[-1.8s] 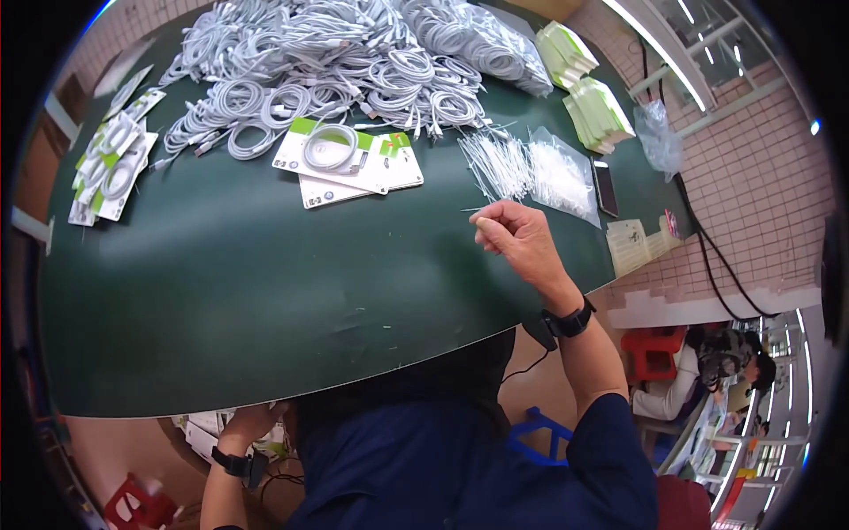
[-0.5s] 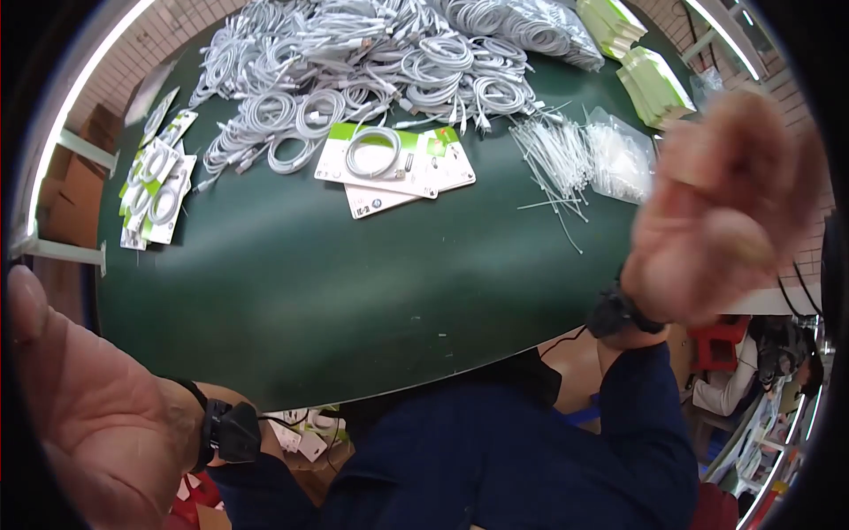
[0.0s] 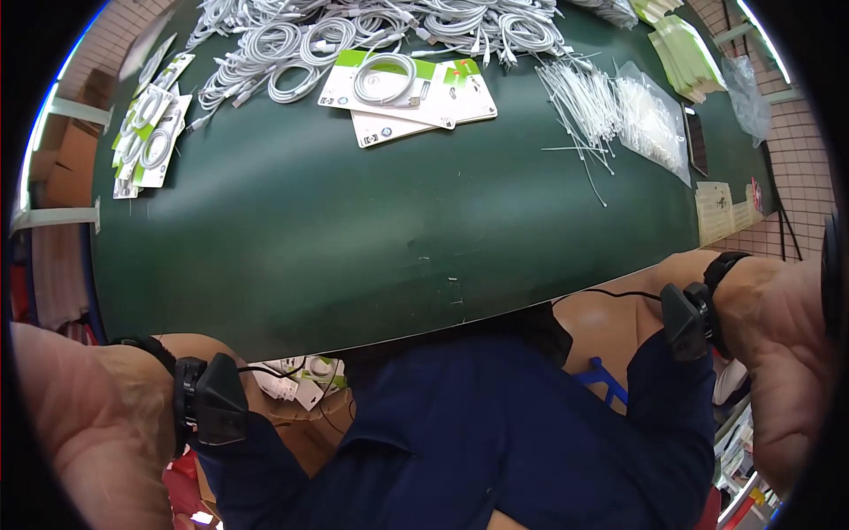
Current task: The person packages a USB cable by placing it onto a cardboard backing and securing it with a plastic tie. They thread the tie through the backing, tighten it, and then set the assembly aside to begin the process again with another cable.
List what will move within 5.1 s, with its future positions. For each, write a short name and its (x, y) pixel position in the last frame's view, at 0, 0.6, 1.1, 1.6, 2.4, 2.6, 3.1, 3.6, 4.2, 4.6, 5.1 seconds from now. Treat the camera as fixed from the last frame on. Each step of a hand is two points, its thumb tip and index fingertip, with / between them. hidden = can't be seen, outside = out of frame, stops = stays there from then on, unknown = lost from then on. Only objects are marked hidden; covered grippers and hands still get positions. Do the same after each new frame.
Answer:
green and white cardboard backing card: (390, 89) (390, 89) (390, 89) (390, 89) (398, 95) (394, 97) (421, 121) (447, 162) (438, 134) stops
coiled white USB cable: (385, 79) (385, 79) (385, 79) (385, 79) (388, 85) (385, 89) (402, 138) (434, 163) (433, 153) stops
right hand: (801, 257)/(806, 219) (775, 285)/(787, 249) (746, 261)/(761, 240) (733, 228)/(749, 216) (426, 105)/(430, 65) (429, 109)/(432, 64) (449, 127)/(433, 75) (454, 140)/(453, 116) (453, 142)/(466, 131) stops

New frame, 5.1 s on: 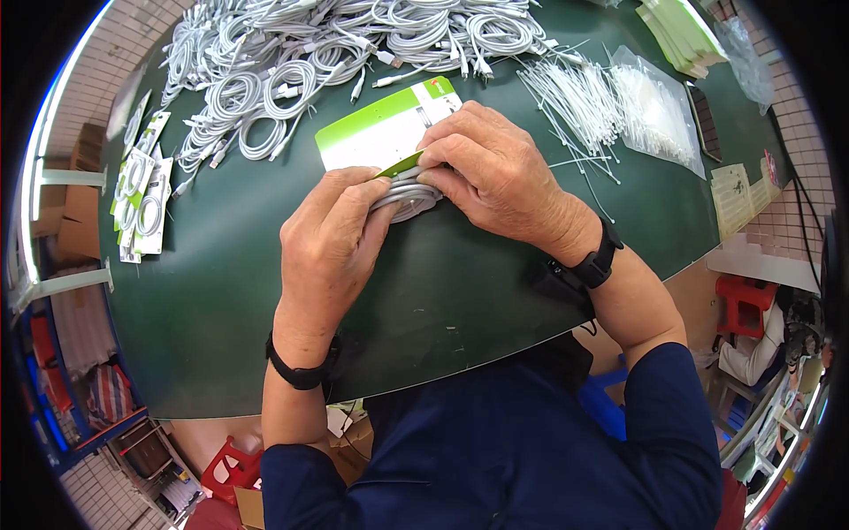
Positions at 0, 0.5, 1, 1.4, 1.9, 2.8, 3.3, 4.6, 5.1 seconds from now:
green and white cardboard backing card: (405, 172) (411, 168) (459, 219) (451, 216) (448, 211) (462, 224) (457, 228) (461, 223) (449, 216)
coiled white USB cable: (406, 196) (412, 193) (435, 237) (424, 235) (425, 227) (441, 230) (436, 234) (434, 239) (422, 234)
left hand: (382, 202)/(378, 193) (384, 191)/(379, 184) (405, 231)/(405, 226) (392, 235)/(391, 231) (397, 227)/(399, 221) (419, 216)/(427, 213) (412, 215)/(420, 210) (411, 235)/(413, 229) (399, 232)/(393, 228)
right hand: (432, 174)/(437, 163) (437, 168)/(441, 158) (538, 114)/(542, 94) (589, 134)/(595, 113) (682, 121)/(705, 118) (688, 139)/(722, 123) (691, 140)/(725, 111) (657, 127)/(658, 114) (574, 158)/(580, 149)

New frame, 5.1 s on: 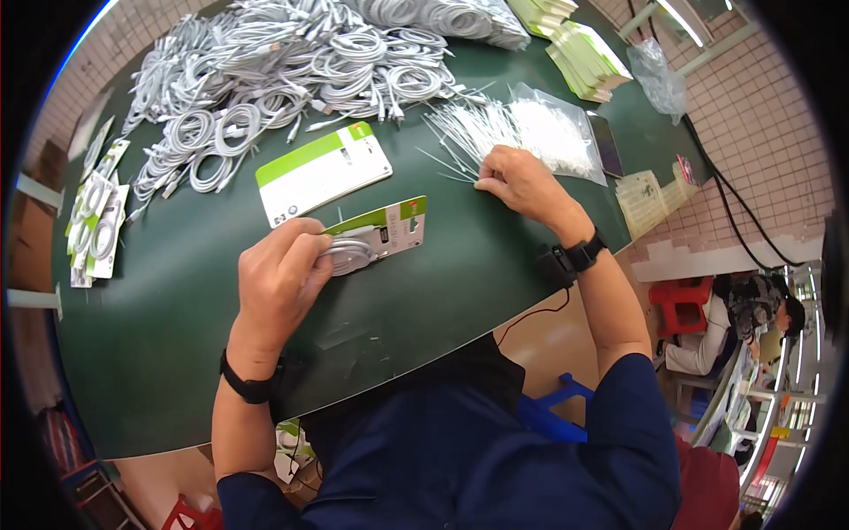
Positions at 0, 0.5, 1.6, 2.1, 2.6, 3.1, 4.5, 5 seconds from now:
white plastic zip tie: hidden hidden (359, 152) (373, 173) (353, 187) (350, 193) (345, 240) (356, 243)
left hand: (325, 250)/(320, 243) (329, 244)/(325, 239) (328, 257)/(323, 252) (339, 261)/(337, 252) (334, 253)/(333, 244) stops
right hand: (481, 184)/(486, 176) (482, 154)/(487, 149) (357, 164)/(345, 160) (358, 162)/(354, 168) (351, 159)/(349, 164) (345, 169)/(344, 177) (336, 217)/(340, 220) (340, 219)/(346, 230)

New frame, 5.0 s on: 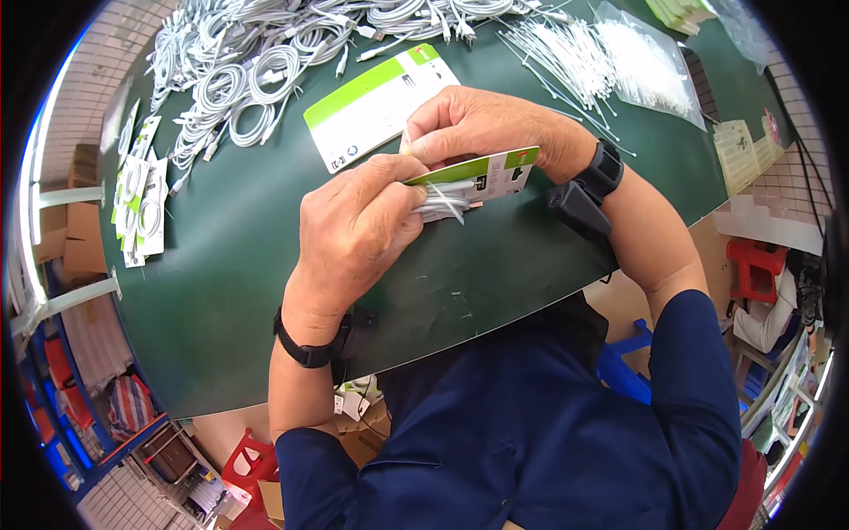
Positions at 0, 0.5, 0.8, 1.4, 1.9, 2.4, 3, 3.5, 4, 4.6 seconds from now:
green and white cardboard backing card: (456, 180) (447, 193) (423, 194) (413, 206) (431, 216) (428, 210) (423, 212) (429, 218) (433, 217) (434, 213)
coiled white USB cable: (435, 204) (428, 213) (414, 203) (405, 202) (418, 212) (420, 204) (415, 207) stops
white plastic zip tie: (432, 187) (423, 169) (395, 151) (381, 159) (395, 163) (383, 152) (371, 147) (379, 139) (387, 137) (390, 150)
left hand: (409, 203)/(405, 200) (403, 196)/(401, 184) (386, 189)/(386, 172) (379, 184)/(379, 168) (392, 196)/(393, 183) (390, 186)/(393, 171) (385, 186)/(389, 169) (390, 196)/(394, 178) stops
right hand: (410, 161)/(419, 172) (421, 122)/(406, 116) (432, 149)/(404, 114) (414, 173)/(397, 161) (407, 162)/(402, 147) (383, 137)/(384, 130) (360, 126)/(365, 116) (366, 117)/(372, 104) (371, 108)/(379, 97) (382, 132)/(369, 123)

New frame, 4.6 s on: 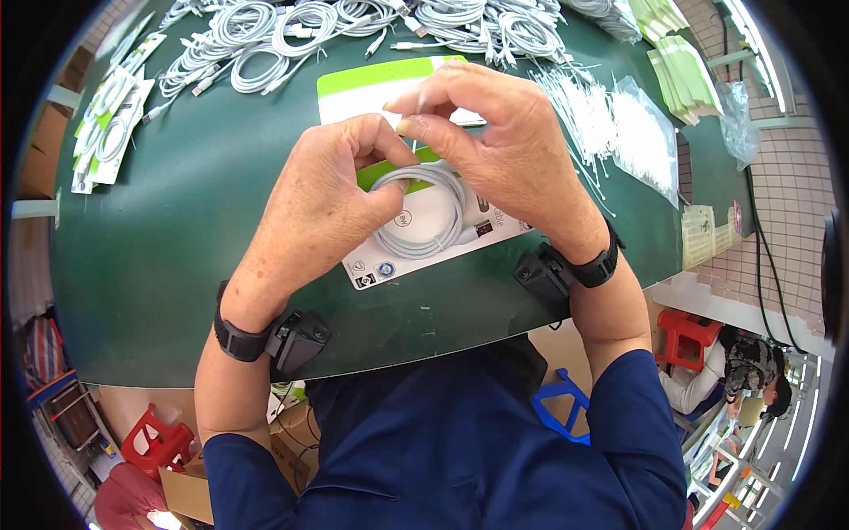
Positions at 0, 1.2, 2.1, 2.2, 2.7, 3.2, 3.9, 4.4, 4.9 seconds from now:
green and white cardboard backing card: (428, 217) (410, 206) (396, 212) (395, 211) (395, 210) (395, 210) (406, 196) (419, 188) (434, 208)
coiled white USB cable: (415, 212) (396, 204) (393, 205) (393, 205) (392, 206) (391, 207) (384, 198) (388, 199) (403, 219)
white plastic zip tie: (415, 138) (418, 177) (412, 166) (411, 166) (408, 162) (405, 166) (376, 164) (377, 169) (408, 193)
left hand: (392, 184)/(401, 171) (377, 175)/(396, 157) (362, 185)/(388, 162) (363, 185)/(388, 163) (363, 184)/(387, 164) (362, 187)/(387, 165) (362, 173)/(380, 155) (356, 177)/(380, 149) (369, 199)/(401, 178)
right hand: (414, 117)/(406, 103) (426, 205)/(416, 190) (419, 189)/(431, 183) (419, 187)/(432, 179) (417, 183)/(426, 177) (416, 183)/(421, 182) (469, 112)/(470, 94) (436, 218)/(409, 142) (427, 199)/(425, 179)

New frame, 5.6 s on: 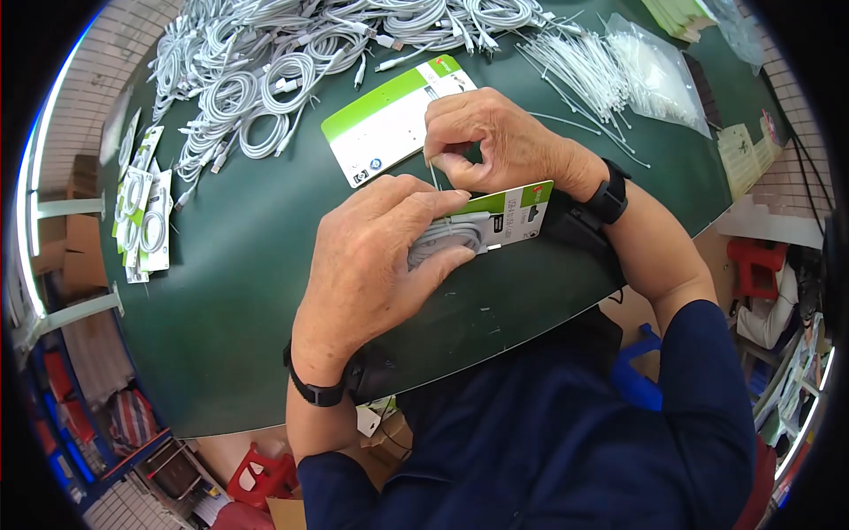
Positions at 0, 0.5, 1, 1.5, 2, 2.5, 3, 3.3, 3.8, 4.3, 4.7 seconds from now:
green and white cardboard backing card: (471, 228) (474, 222) (367, 130) (385, 138) (415, 154) (418, 140) (415, 144) (421, 128) (426, 124) (435, 108) (430, 120)
coiled white USB cable: (443, 241) (447, 235) (367, 157) (390, 165) (424, 185) (423, 169) (413, 174) (417, 150) (424, 142) (435, 124) (430, 134)
left hand: (441, 243)/(453, 200) (437, 228)/(439, 203) (344, 153)/(307, 117) (373, 158)/(353, 122) (420, 161)/(414, 136) (408, 151)/(395, 126) (392, 147)/(385, 128) (394, 144)/(367, 110) (401, 149)/(401, 132) (421, 167)/(382, 107) (423, 186)/(426, 166)
right hand: (451, 156)/(448, 155) (454, 149)/(450, 149) (446, 101)/(422, 88) (418, 159)/(396, 132) (421, 134)/(407, 103) (429, 118)/(443, 45) (419, 156)/(415, 126) (431, 132)/(424, 100) (433, 119)/(430, 85) (442, 102)/(442, 73) (439, 108)/(436, 80)

